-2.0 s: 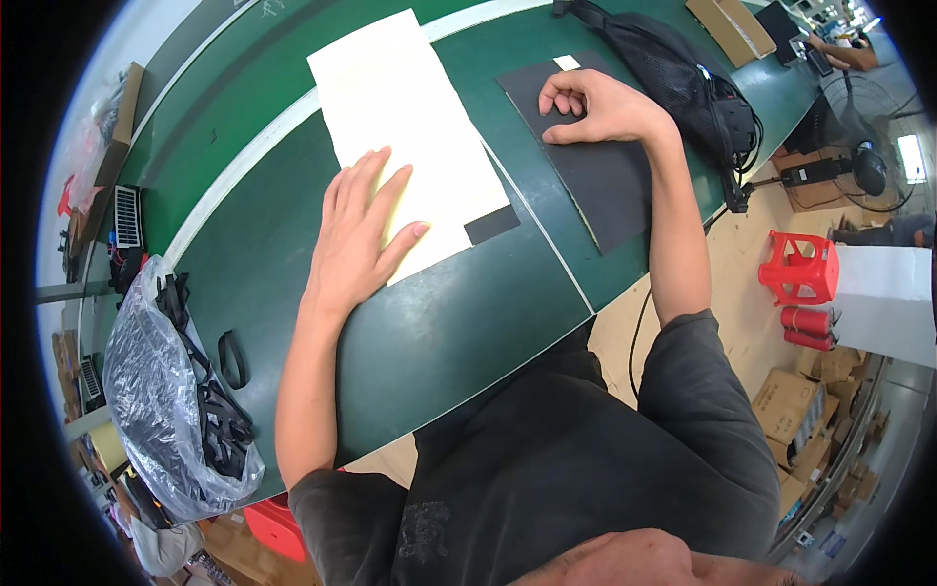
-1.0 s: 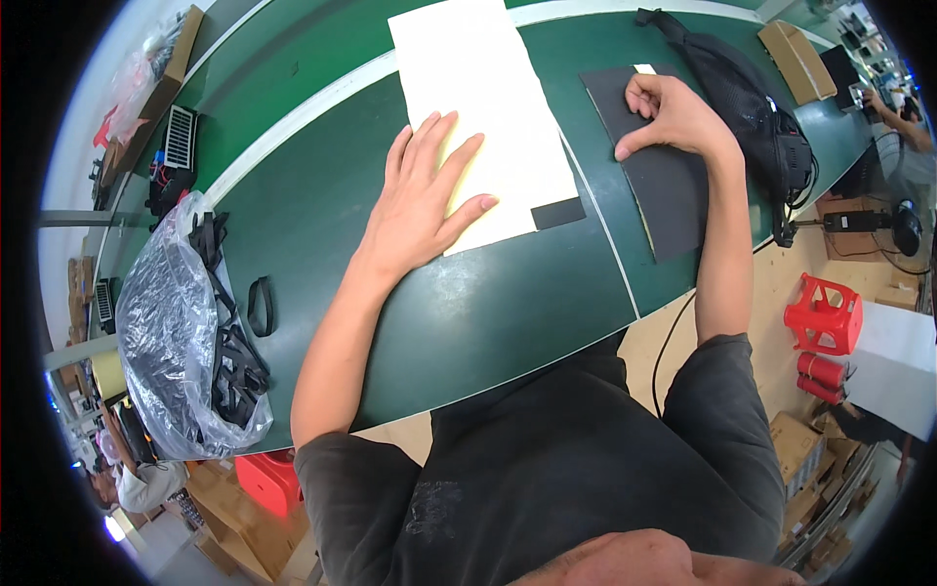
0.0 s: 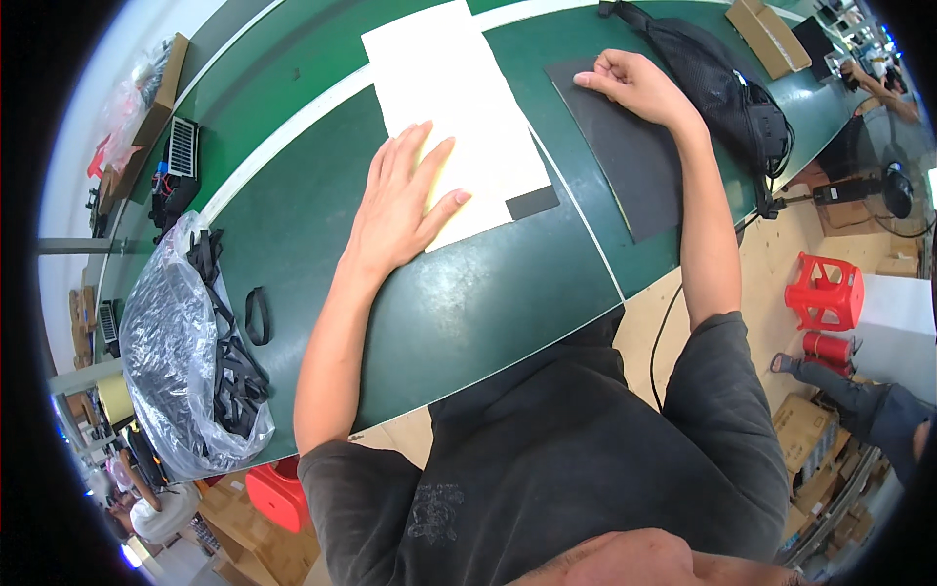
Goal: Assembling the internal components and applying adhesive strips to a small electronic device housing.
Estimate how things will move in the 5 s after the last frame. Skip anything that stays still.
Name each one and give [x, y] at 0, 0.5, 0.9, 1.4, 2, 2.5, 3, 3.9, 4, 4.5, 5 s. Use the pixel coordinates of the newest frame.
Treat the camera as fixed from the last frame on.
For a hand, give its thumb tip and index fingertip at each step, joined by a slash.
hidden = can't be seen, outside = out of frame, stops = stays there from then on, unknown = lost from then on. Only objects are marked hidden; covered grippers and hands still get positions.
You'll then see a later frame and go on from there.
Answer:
black plastic device housing with speaker and wires: [177, 173] [177, 173] [177, 173] [191, 152] [222, 115] [231, 106] [224, 162] [394, 333] [379, 342] [379, 354] [397, 343]
left hand: [463, 196]/[445, 142] [486, 197]/[462, 148] [204, 175]/[191, 174] [194, 185]/[190, 165] [209, 115]/[209, 99] [224, 110]/[218, 99] [241, 206]/[230, 190] [460, 414]/[390, 338] [453, 408]/[389, 336] [379, 300]/[357, 259] [383, 274]/[388, 248]
right hand: [575, 99]/[609, 87] [609, 116]/[631, 90] [581, 79]/[560, 76] [566, 92]/[555, 85] [551, 115]/[548, 104] [565, 107]/[562, 95] [536, 129]/[527, 110] [439, 272]/[419, 225] [418, 282]/[402, 246] [420, 239]/[406, 232] [429, 227]/[416, 231]

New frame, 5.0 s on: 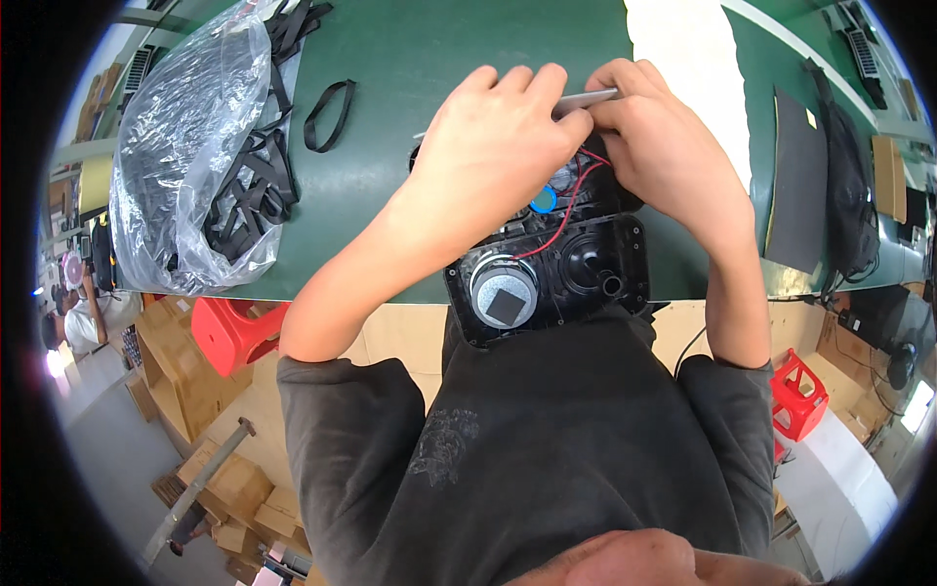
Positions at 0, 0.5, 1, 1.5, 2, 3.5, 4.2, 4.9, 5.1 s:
black plastic device housing with speaker and wires: [542, 223] [546, 221] [545, 223] [545, 227] [556, 220] [574, 201] [562, 199] stops
small black adhesive strip: [739, 199] [739, 199] [739, 199] [739, 199] [739, 199] [737, 208] [734, 206] [638, 168] [604, 145]
left hand: [538, 141]/[559, 118] [542, 133]/[558, 119] [539, 139]/[558, 122] [565, 129]/[574, 125] [557, 234]/[583, 134] [567, 162]/[575, 122] [571, 150]/[580, 128] [571, 148]/[571, 132] [573, 148]/[574, 135]
right hand: [615, 126]/[594, 121] [637, 196]/[637, 166] [615, 212]/[630, 166] [584, 211]/[618, 157] [579, 230]/[622, 157] [720, 214]/[723, 200] [735, 237]/[739, 234] [656, 171]/[661, 154] [617, 151]/[618, 131]

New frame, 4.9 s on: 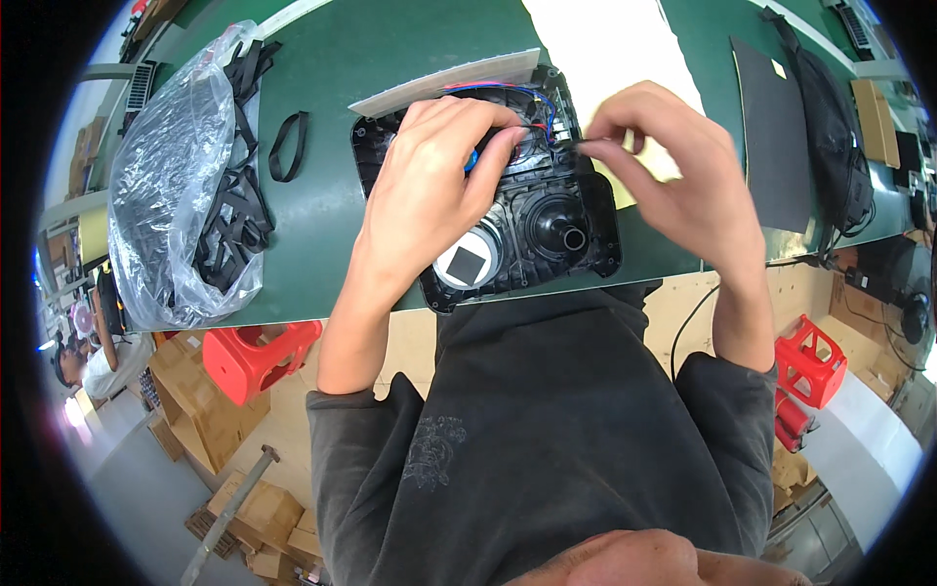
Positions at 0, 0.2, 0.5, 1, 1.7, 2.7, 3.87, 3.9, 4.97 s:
black fabric strap loop: [288, 145] [288, 145] [288, 145] [288, 145] [288, 145] [288, 145] [561, 63] [565, 63] [559, 73]
small black adhesive strip: [571, 145] [532, 128] [525, 118] [537, 133] [549, 144] hidden hidden hidden hidden
left hand: [512, 138]/[510, 122] [515, 137]/[513, 124] [511, 137]/[515, 122] [517, 141]/[522, 124] [532, 161]/[540, 137] [522, 168]/[530, 152] [499, 77]/[498, 31] [507, 82]/[504, 34] [521, 116]/[511, 108]
right hand: [602, 146]/[603, 127] [559, 132]/[555, 112] [557, 125]/[555, 103] [554, 141]/[546, 121] [563, 150]/[559, 134] [583, 132]/[587, 90] [577, 67]/outside [588, 60]/[568, 10] [570, 74]/[554, 62]

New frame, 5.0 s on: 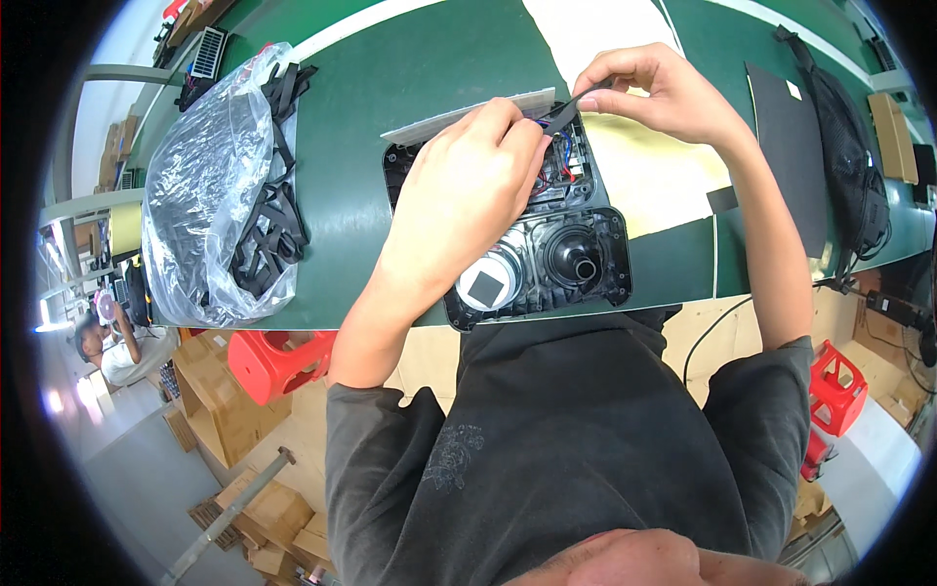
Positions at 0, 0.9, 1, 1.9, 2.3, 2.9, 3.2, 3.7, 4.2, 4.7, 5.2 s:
black plastic device housing with speaker and wires: [527, 212] [524, 212] [523, 215] [451, 184] [447, 151] outside outside outside stops
black plastic device housing with speaker and wires: [202, 66] [202, 66] [202, 66] [202, 66] [202, 66] [202, 66] [202, 66] [231, 33] [254, 18] outside outside
yellow backing paper sheet: [630, 105] [630, 105] [630, 105] [630, 105] [634, 85] [626, 85] [625, 87] [618, 85] stops
black fabric strap loop: [574, 105] [598, 92] [598, 95] [422, 46] [422, 46] [422, 46] [422, 46] hidden hidden hidden hidden
left hand: [538, 148]/[528, 141] [549, 160]/[559, 112] [552, 169]/[558, 114] [483, 307]/[415, 261] [446, 257]/[420, 235] outside outside [217, 60]/[207, 59] [254, 55]/[229, 36] outside outside
right hand: [585, 106]/[570, 94] [618, 90]/[615, 83] [629, 89]/[624, 81] [652, 82]/[644, 57] [658, 93]/[653, 71] [663, 96]/[661, 73] [660, 102]/[658, 76] [659, 107]/[657, 68] [657, 101]/[655, 63] stops

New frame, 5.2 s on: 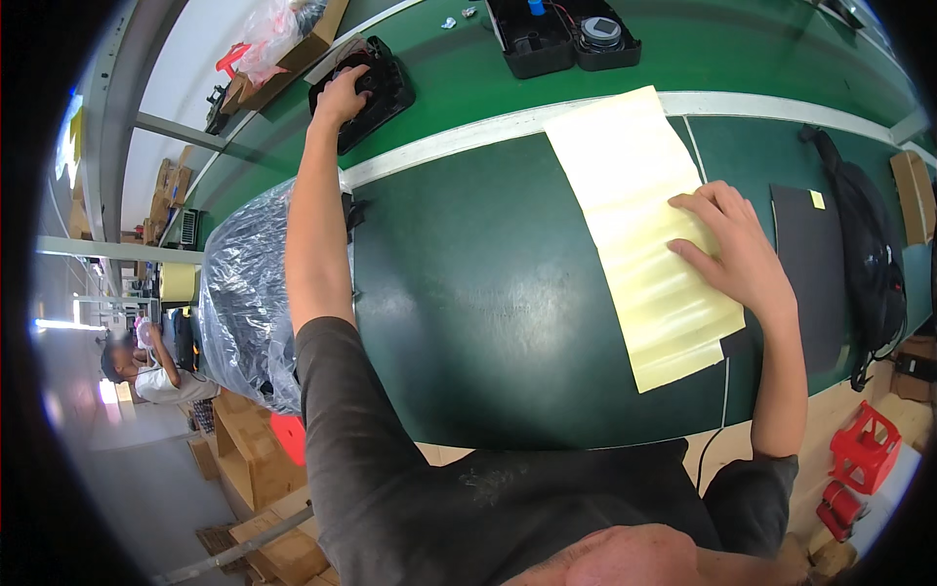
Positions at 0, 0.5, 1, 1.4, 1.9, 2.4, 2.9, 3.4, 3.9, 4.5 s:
black plastic device housing with speaker and wires: [366, 92] [367, 90] [481, 259] [519, 327] [540, 353] [536, 366] [538, 370] [540, 365] [565, 361] [549, 361]
yellow backing paper sheet: [644, 234] [642, 237] [648, 240] [651, 237] [684, 293] [665, 314] stops
left hand: [364, 95]/[365, 67] [360, 89]/[371, 56] [459, 276]/[500, 249] [534, 361]/[552, 321] [565, 439]/[570, 387] [560, 452]/[509, 341] [550, 450]/[518, 351] [535, 310]/[529, 280] [579, 288]/[567, 267] [568, 276]/[569, 267]
right hand: [681, 244]/[680, 203] [677, 244]/[676, 203] [677, 243]/[676, 203] [676, 242]/[674, 193] [681, 344]/[677, 281] [576, 336]/[582, 276] [589, 282]/[581, 268] [600, 256]/[590, 252] [610, 256]/[602, 245] [636, 306]/[627, 285]

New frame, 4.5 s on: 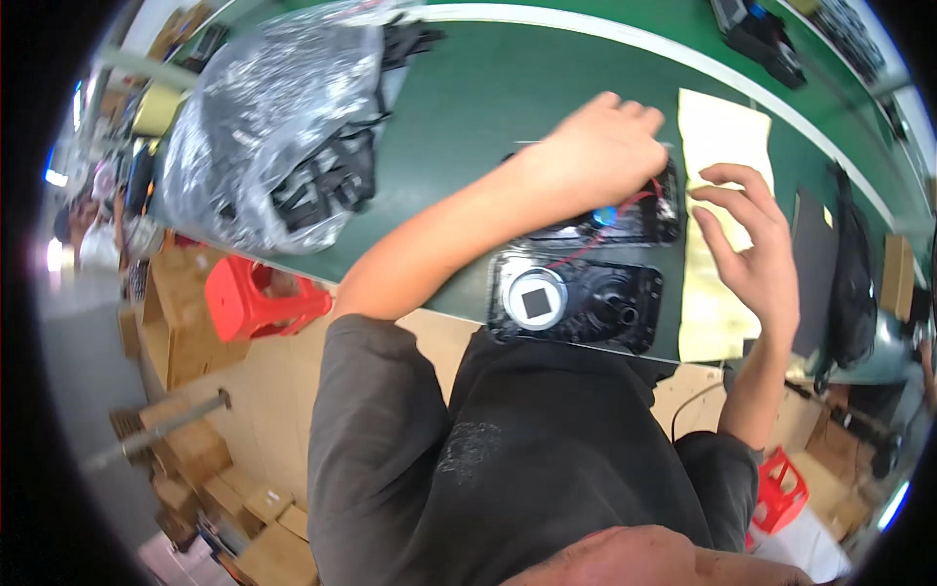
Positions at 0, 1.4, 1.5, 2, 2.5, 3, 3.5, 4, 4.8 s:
black plastic device housing with speaker and wires: [586, 249] [612, 245] [607, 242] [595, 253] [600, 261] [592, 249] [592, 249] [592, 249] [595, 258]
small black adhesive strip: [750, 293] [750, 293] [750, 293] [750, 293] [750, 293] [741, 306] [733, 319] [739, 318] [714, 194]
left hand: [635, 171]/[634, 165] [614, 344]/[680, 226] [580, 355]/[624, 219] [570, 349]/[613, 238] [649, 241]/[680, 217] [653, 421]/[694, 367] [678, 388]/[695, 325] [674, 381]/[697, 320] [636, 232]/[662, 211]
right hand: [699, 215]/[698, 192] [687, 236]/[677, 201] [676, 233]/[670, 205] [678, 244]/[682, 226] [753, 266]/[746, 247] [696, 316]/[735, 250] [733, 331]/[737, 306] [733, 341]/[739, 331] [693, 265]/[727, 203]

